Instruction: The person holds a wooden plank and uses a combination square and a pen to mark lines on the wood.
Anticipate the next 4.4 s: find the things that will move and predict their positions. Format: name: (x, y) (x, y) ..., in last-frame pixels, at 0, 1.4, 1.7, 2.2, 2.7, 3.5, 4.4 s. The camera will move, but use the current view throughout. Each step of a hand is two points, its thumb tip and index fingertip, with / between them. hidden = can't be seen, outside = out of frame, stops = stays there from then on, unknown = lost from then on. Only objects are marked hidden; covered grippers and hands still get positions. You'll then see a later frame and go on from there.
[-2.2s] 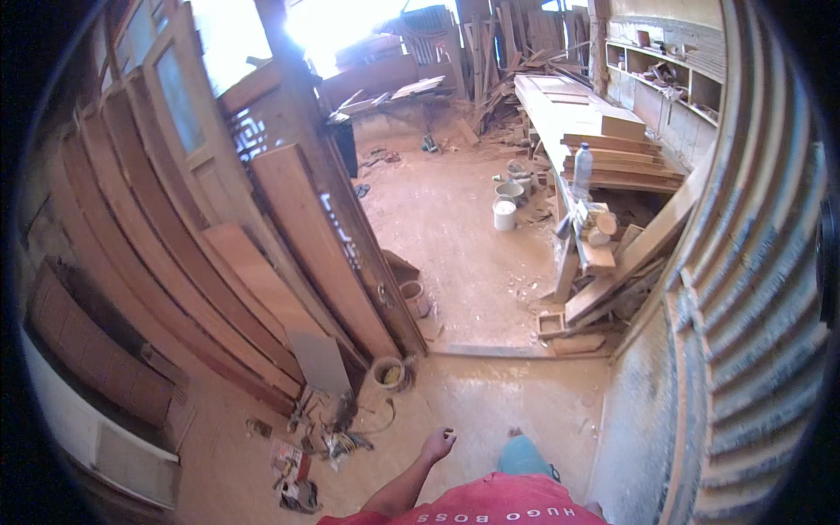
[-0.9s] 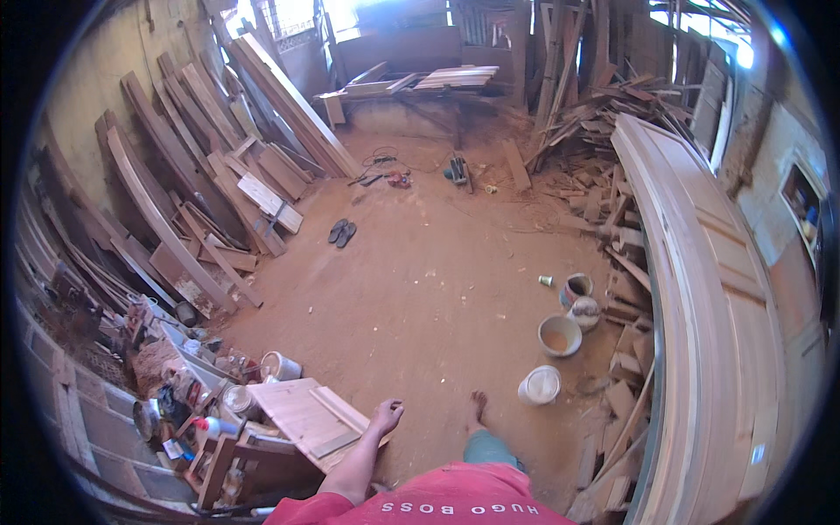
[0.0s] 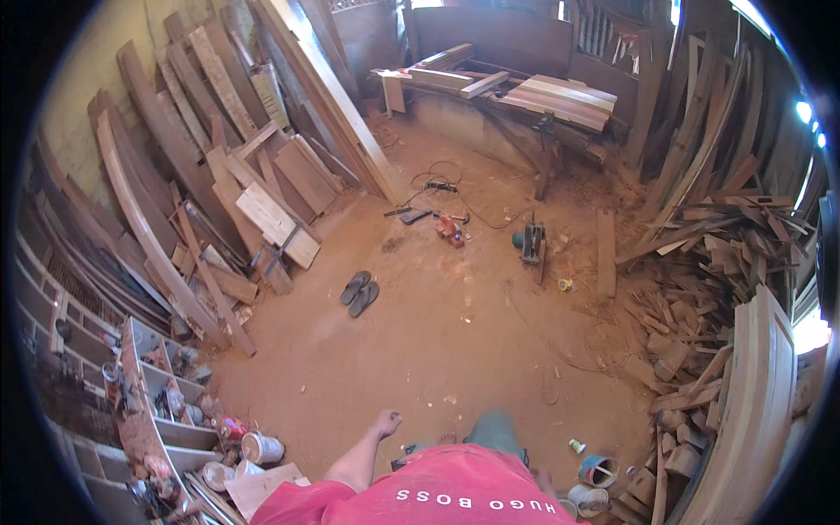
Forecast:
left hand: (402, 418)/(398, 413) (428, 162)/(425, 165) (421, 154)/(419, 158) (393, 125)/(393, 128) (407, 76)/(404, 80) (408, 68)/(406, 71) (422, 70)/(426, 76)
right hand: (528, 466)/(532, 464) (516, 186)/(520, 190) (492, 106)/(493, 107) (477, 81)/(479, 85) (475, 89)/(483, 96) (462, 87)/(470, 87) (438, 66)/(446, 66)

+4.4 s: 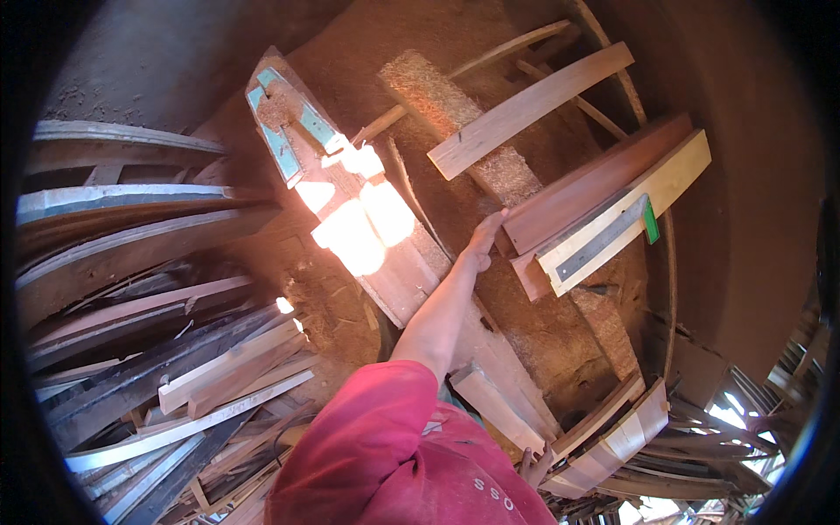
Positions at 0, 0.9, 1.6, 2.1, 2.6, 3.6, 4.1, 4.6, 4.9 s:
reddish-brown wooden board: (597, 181) (573, 176) (594, 160) (586, 166) (563, 152) (594, 200) (580, 193) stops
left hand: (505, 211)/(505, 216) (457, 181)/(471, 186) (477, 159)/(462, 166) (489, 158)/(468, 160) (449, 174)/(450, 173) (507, 227)/(515, 178) (498, 222)/(519, 178) (444, 154)/(431, 131) (421, 150)/(408, 134)
right hand: (530, 451)/(549, 444) (514, 443)/(531, 437) (482, 447)/(494, 444) (479, 452)/(489, 450) (483, 452)/(491, 449) (492, 440)/(498, 435) (491, 435)/(502, 433) (489, 435)/(499, 436) (510, 419)/(492, 419)

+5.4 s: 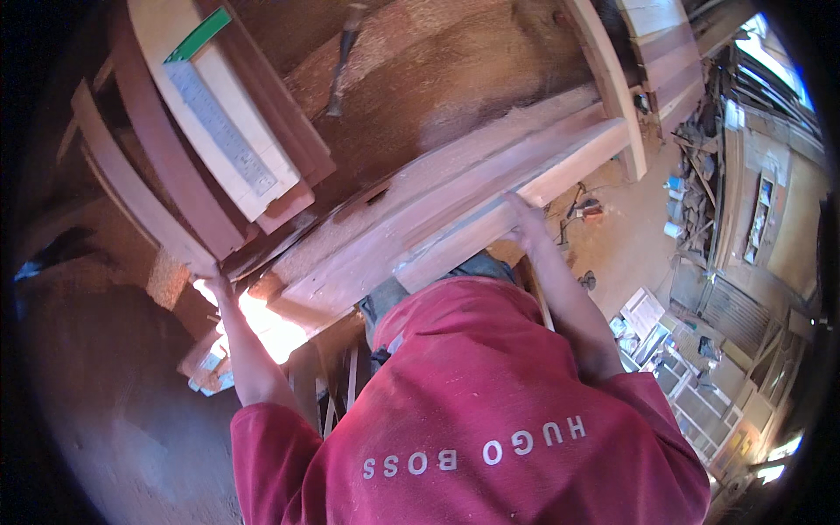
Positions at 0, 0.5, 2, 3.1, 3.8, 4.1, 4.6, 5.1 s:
pale wooden planks held as a pair: (518, 203) (523, 204) (574, 154) (409, 206) (341, 229) (425, 239) stops
pale wooden planks held as a pair: (613, 79) (613, 79) (613, 79) (613, 79) (591, 78) (596, 86) (603, 99) (608, 113)
left hand: (216, 259)/(209, 263) (221, 280)/(219, 296) (504, 202)/(477, 170) (385, 289)/(338, 275) (352, 286)/(302, 290) (473, 165)/(438, 151) (573, 85)/(583, 55) (575, 77)/(588, 65)
right hand: (503, 191)/(503, 194) (498, 196)/(499, 201) (618, 134)/(599, 128) (490, 154)/(484, 121) (634, 168)/(623, 176) (621, 169)/(612, 168) (609, 186)/(624, 178) (614, 199)/(631, 192)

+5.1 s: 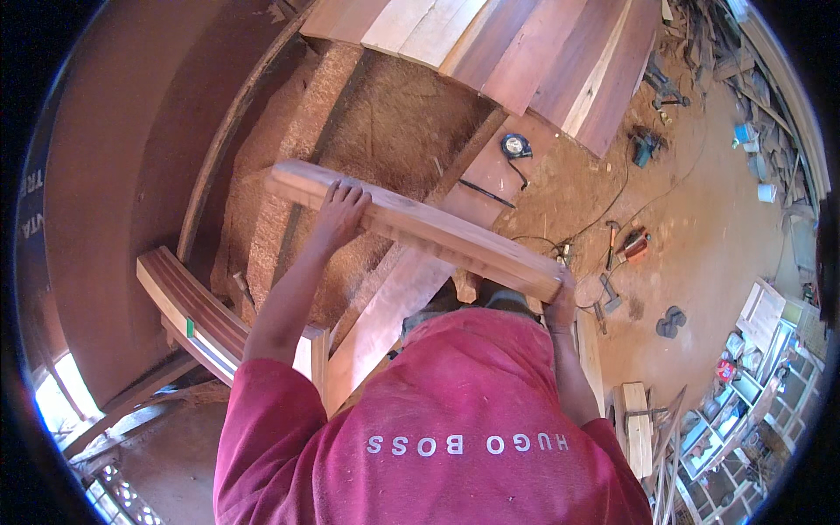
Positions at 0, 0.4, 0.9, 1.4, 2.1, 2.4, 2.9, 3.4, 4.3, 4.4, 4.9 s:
pale wooden planks held as a pair: (312, 367) (312, 367) (312, 367) (312, 367) (312, 367) (312, 367) (312, 367) (312, 367) (312, 367) (312, 367) (267, 441)
pale wooden planks held as a pair: (420, 228) (464, 280) (413, 315) (399, 300) (401, 295) (399, 288) (401, 290) (400, 302) (400, 313) (394, 316) (398, 328)
left hand: (363, 222)/(366, 196) (422, 313)/(408, 280) (396, 365)/(376, 345) (377, 355)/(354, 339) (377, 364)/(351, 341) (376, 365)/(350, 340) (391, 343)/(362, 316) (393, 352)/(365, 324) (374, 374)/(348, 354) (371, 375)/(342, 360) (337, 435)/(307, 437)
right hand: (538, 290)/(561, 269) (632, 250)/(642, 215) (501, 225)/(474, 182) (465, 223)/(444, 194) (475, 215)/(429, 201) (474, 214)/(438, 190) (477, 215)/(474, 207) (476, 227)/(468, 202) (473, 239)/(432, 219) (459, 246)/(418, 218) (313, 329)/(320, 293)

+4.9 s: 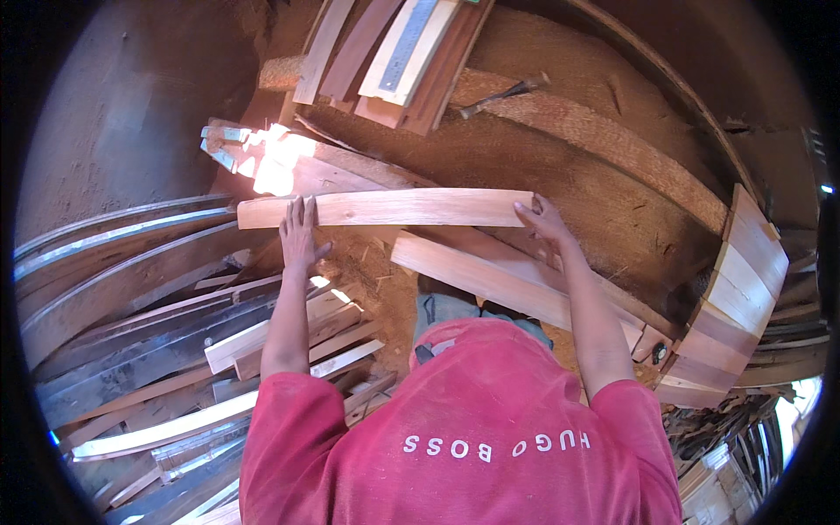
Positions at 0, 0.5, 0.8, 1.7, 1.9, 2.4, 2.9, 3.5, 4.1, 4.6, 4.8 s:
pale wooden planks held as a pair: (387, 207) (386, 210) (389, 206) (519, 319) (534, 315) (532, 297) (532, 285) (537, 285) (567, 301) (594, 306) (594, 305)
left hand: (328, 238)/(306, 196) (297, 215)/(311, 217) (294, 202)/(312, 202) (439, 287)/(449, 272) (446, 281)/(447, 264) (374, 264)/(376, 255) (351, 230)/(358, 219) (364, 228)/(371, 217) (468, 281)/(462, 245) (526, 308)/(561, 278) (525, 307)/(557, 277)
right hand: (518, 206)/(539, 196) (523, 203)/(523, 206) (524, 206)/(523, 211) (643, 372)/(639, 359) (645, 363)/(640, 350) (644, 346)/(637, 335) (639, 336)/(629, 326) (639, 340)/(627, 331) (621, 352)/(628, 343) stops

